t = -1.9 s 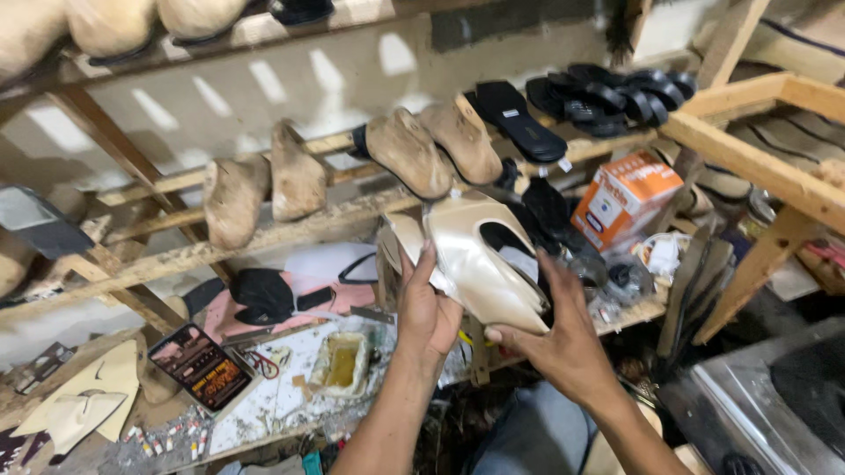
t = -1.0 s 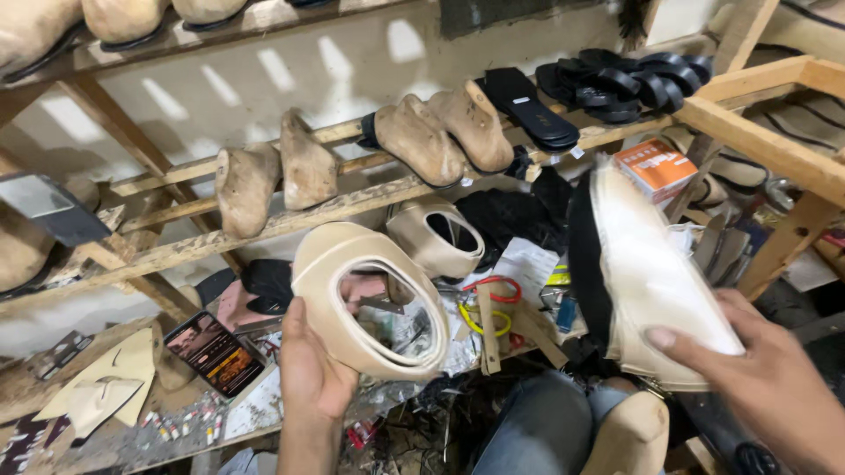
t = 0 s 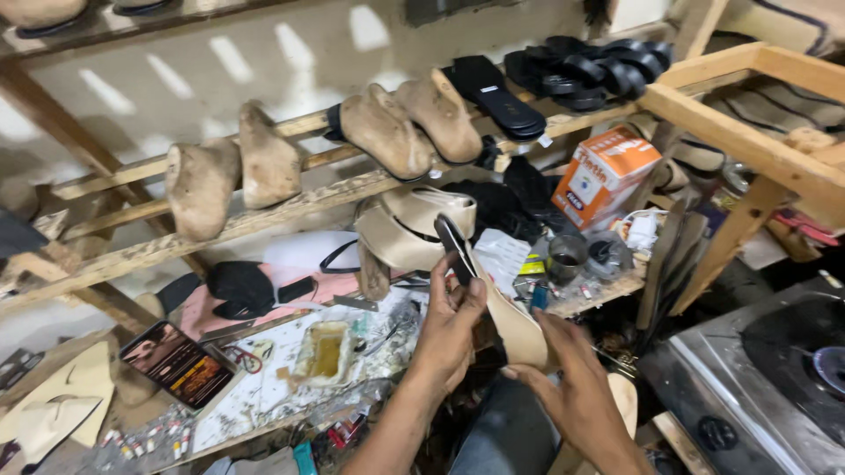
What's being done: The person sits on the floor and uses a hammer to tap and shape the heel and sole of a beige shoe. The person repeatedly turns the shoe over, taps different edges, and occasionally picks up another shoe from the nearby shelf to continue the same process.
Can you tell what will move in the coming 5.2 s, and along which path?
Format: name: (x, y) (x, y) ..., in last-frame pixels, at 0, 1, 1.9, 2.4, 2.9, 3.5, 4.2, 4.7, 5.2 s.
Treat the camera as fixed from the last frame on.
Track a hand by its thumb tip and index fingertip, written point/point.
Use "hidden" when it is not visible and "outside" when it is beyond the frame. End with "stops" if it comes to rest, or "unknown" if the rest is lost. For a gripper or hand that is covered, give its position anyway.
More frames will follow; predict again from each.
beige shoe upper: (502, 310) (597, 401) (561, 422) outside outside outside (645, 446) (607, 462) outside
beige shoe upper: (491, 301) (548, 415) (414, 268) (377, 236) (389, 263) stops
wooden shoe last: (618, 409) (618, 409) (618, 409) (618, 409) (618, 409) (624, 453) outside (580, 451) (590, 474)
left hand: (474, 281)/(458, 254) (579, 460)/(574, 410) (322, 295)/(338, 273) (323, 263)/(331, 247) (551, 447)/(543, 395) (558, 429)/(574, 401) (605, 393)/(627, 351) (503, 395)/(501, 371) (524, 447)/(506, 403)
right hand: (511, 377)/(534, 320) (645, 424)/(651, 419) outside outside outside outside (746, 434)/(720, 430) outside outside

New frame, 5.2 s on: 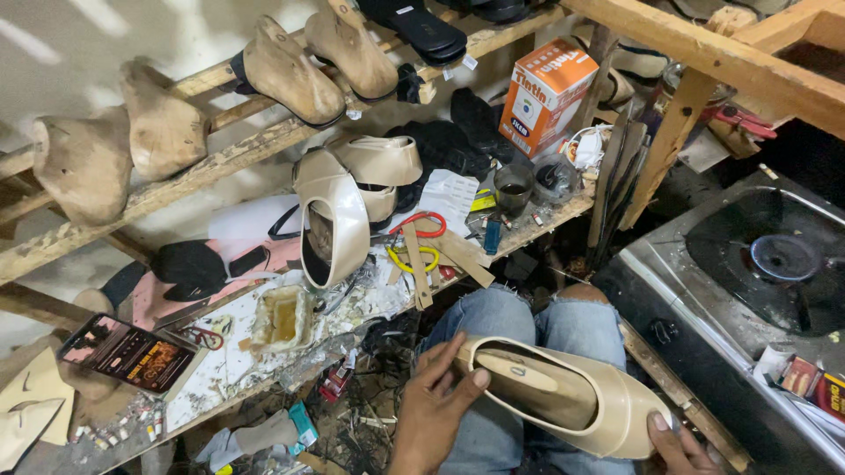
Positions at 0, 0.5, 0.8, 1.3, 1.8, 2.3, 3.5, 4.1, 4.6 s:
beige shoe upper: (568, 396) (562, 398) (598, 368) (481, 314) (491, 298) (553, 333) (514, 317) (484, 307) (495, 315)
wooden shoe last: (544, 388) (550, 392) (566, 364) (472, 323) (477, 299) (557, 336) (506, 328) (475, 332) (488, 340)
metal lasting pliers: hidden hidden hidden hidden hidden (637, 392) (534, 336) (508, 326) (525, 335)
left hand: (483, 374)/(465, 337) (482, 377)/(474, 350) (599, 445)/(584, 384) (499, 327)/(479, 289) (492, 274)/(484, 237) (559, 354)/(564, 307) (502, 335)/(515, 294) (479, 330)/(485, 279) (487, 339)/(494, 286)
right hand: (648, 406)/(642, 395) (658, 423)/(662, 413) (692, 413)/(701, 407) (549, 365)/(561, 303) (545, 428)/(547, 412) (629, 419)/(612, 386) (530, 355)/(539, 333) (518, 357)/(513, 322) (532, 365)/(529, 345)

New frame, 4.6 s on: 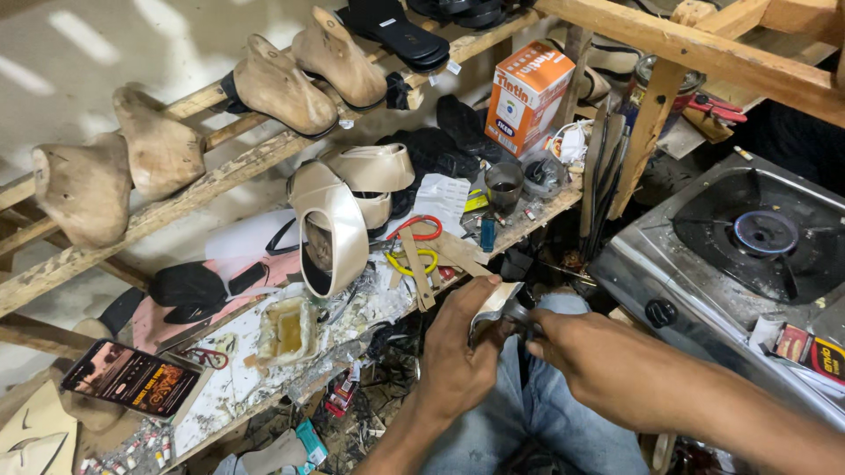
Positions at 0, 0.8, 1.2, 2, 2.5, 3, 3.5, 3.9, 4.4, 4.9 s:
beige shoe upper: (495, 306) (464, 318) (478, 306) (559, 318) (544, 327) (509, 316) (500, 336) (518, 343) (529, 381) (554, 407)
wooden shoe last: (491, 323) (466, 338) (479, 315) (556, 320) (544, 334) (509, 316) (497, 346) (540, 362) (534, 415) (563, 452)
metal lasting pliers: (526, 323) (486, 322) hidden hidden hidden hidden hidden hidden hidden hidden
black-handled hammer: hidden hidden hidden (626, 256) (603, 310) (573, 465) stops
left hand: (490, 331)/(492, 277) (462, 299)/(475, 284) (465, 260)/(462, 246) (564, 292)/(567, 254) (555, 321)/(546, 261) (460, 281)/(451, 256) (456, 329)/(424, 291) (448, 303)/(461, 281) (492, 373)/(510, 362) (510, 375)/(520, 377)
right hand: (535, 351)/(530, 334) (505, 359)/(496, 326) (529, 434)/(532, 422) (612, 288)/(617, 298) (586, 330)/(591, 324) (588, 378)/(585, 342) (567, 377)/(573, 344) (575, 417)/(596, 374) (575, 380)/(562, 362) (596, 373)/(563, 360)

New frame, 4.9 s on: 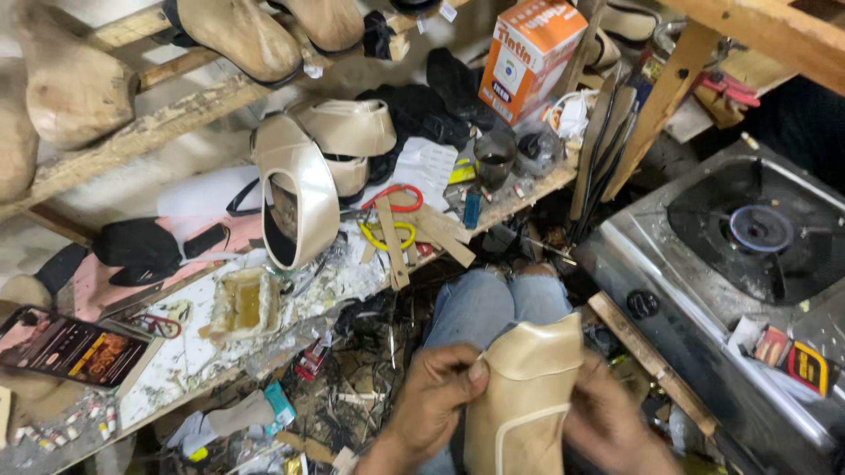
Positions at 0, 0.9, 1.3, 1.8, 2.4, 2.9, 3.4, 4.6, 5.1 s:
beige shoe upper: (526, 396) (470, 320) (472, 315) (462, 315) (467, 308) (472, 316) (449, 325) (485, 294) (493, 297)
wooden shoe last: (531, 442) (480, 310) (479, 302) (473, 320) (472, 315) (480, 317) (444, 339) (498, 297) (506, 305)
metal lasting pliers: hidden hidden (589, 441) (516, 308) (491, 304) (579, 337) (492, 336) (470, 332) (491, 360)
left hand: (483, 363)/(494, 366) (472, 319)/(469, 272) (474, 312)/(464, 274) (493, 325)/(479, 281) (479, 317)/(467, 267) (479, 313)/(477, 268) (417, 365)/(396, 304) (453, 329)/(451, 289) (457, 351)/(447, 293)
right hand: (572, 363)/(538, 346) (527, 350)/(542, 315) (577, 427)/(591, 431) (513, 323)/(516, 314) (501, 318)/(503, 311) (525, 318)/(524, 293) (487, 348)/(495, 345) (484, 355)/(482, 333) (489, 374)/(500, 362)

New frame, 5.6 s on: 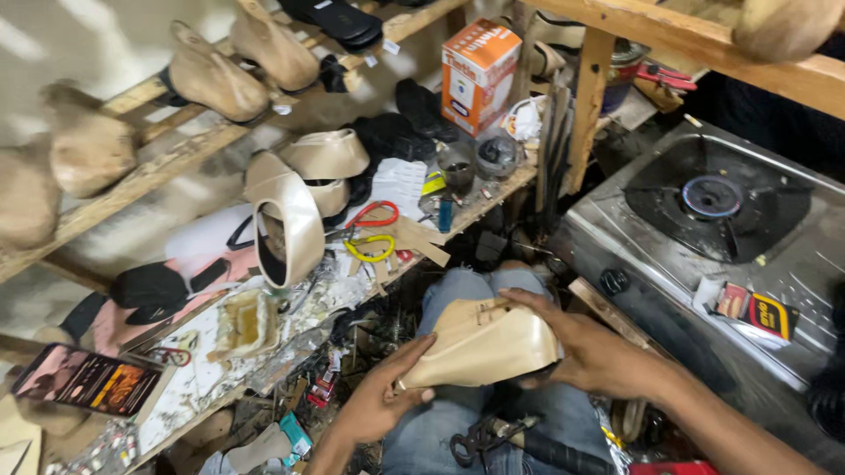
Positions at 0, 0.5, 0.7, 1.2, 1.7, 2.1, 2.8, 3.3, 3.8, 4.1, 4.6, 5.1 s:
beige shoe upper: (482, 348) (461, 328) (448, 292) (411, 290) (410, 296) (414, 291) (476, 271) (763, 215) (775, 219) (754, 224) (513, 295) (528, 312)
wooden shoe last: (475, 319) (458, 297) (455, 313) (413, 312) (414, 311) (421, 311) (494, 303) (776, 226) (795, 219) (775, 221) (511, 299) (527, 314)
metal lasting pliers: (481, 443) (481, 443) hidden hidden hidden hidden hidden hidden hidden hidden (479, 448) (592, 336)
left hand: (431, 397)/(431, 336) (428, 375)/(418, 319) (448, 361)/(412, 274) (387, 305)/(388, 240) (425, 331)/(384, 243) (439, 302)/(393, 241) (459, 319)/(459, 271) (522, 316)/(528, 299) (533, 321)/(535, 306) (535, 315)/(539, 298) (518, 270)/(500, 234) (514, 265)/(518, 257)
right hand: (532, 377)/(512, 288) (516, 341)/(490, 293) (462, 301)/(473, 242) (440, 289)/(458, 274) (443, 296)/(443, 301) (419, 303)/(447, 264) (489, 388)/(532, 312) (788, 266)/(832, 229) (817, 236)/outside (794, 245)/(832, 216) outside/(478, 430) (562, 345)/(579, 310)

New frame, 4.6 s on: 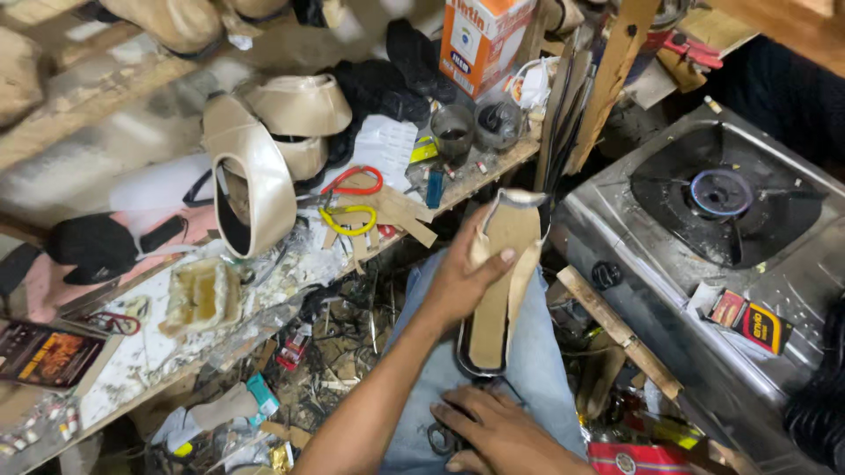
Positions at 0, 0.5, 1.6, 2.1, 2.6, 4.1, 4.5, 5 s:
beige shoe upper: (502, 280) (516, 298) (533, 308) (515, 312) (513, 314) (514, 324) (507, 330) (507, 330)
wooden shoe last: (499, 284) (514, 300) (530, 316) (514, 320) (511, 325) (512, 334) (507, 340) (509, 341)
metal lasting pliers: (452, 435) (580, 330) (576, 248) (571, 278) (552, 277) (551, 279) (544, 284) (552, 282)
left hand: (511, 255)/(494, 211) (506, 247)/(510, 238) (539, 263)/(542, 241) (511, 260)/(542, 262) (518, 271)/(536, 261) (528, 272)/(536, 266) (525, 268)/(544, 277) (527, 270)/(542, 278)
right hand: (468, 465)/(452, 416) (548, 337)/(569, 300) (571, 262)/(573, 229) (589, 297)/(591, 285) (575, 304)/(563, 277) (585, 290)/(589, 271) (571, 324)/(571, 301) (575, 323)/(577, 304)

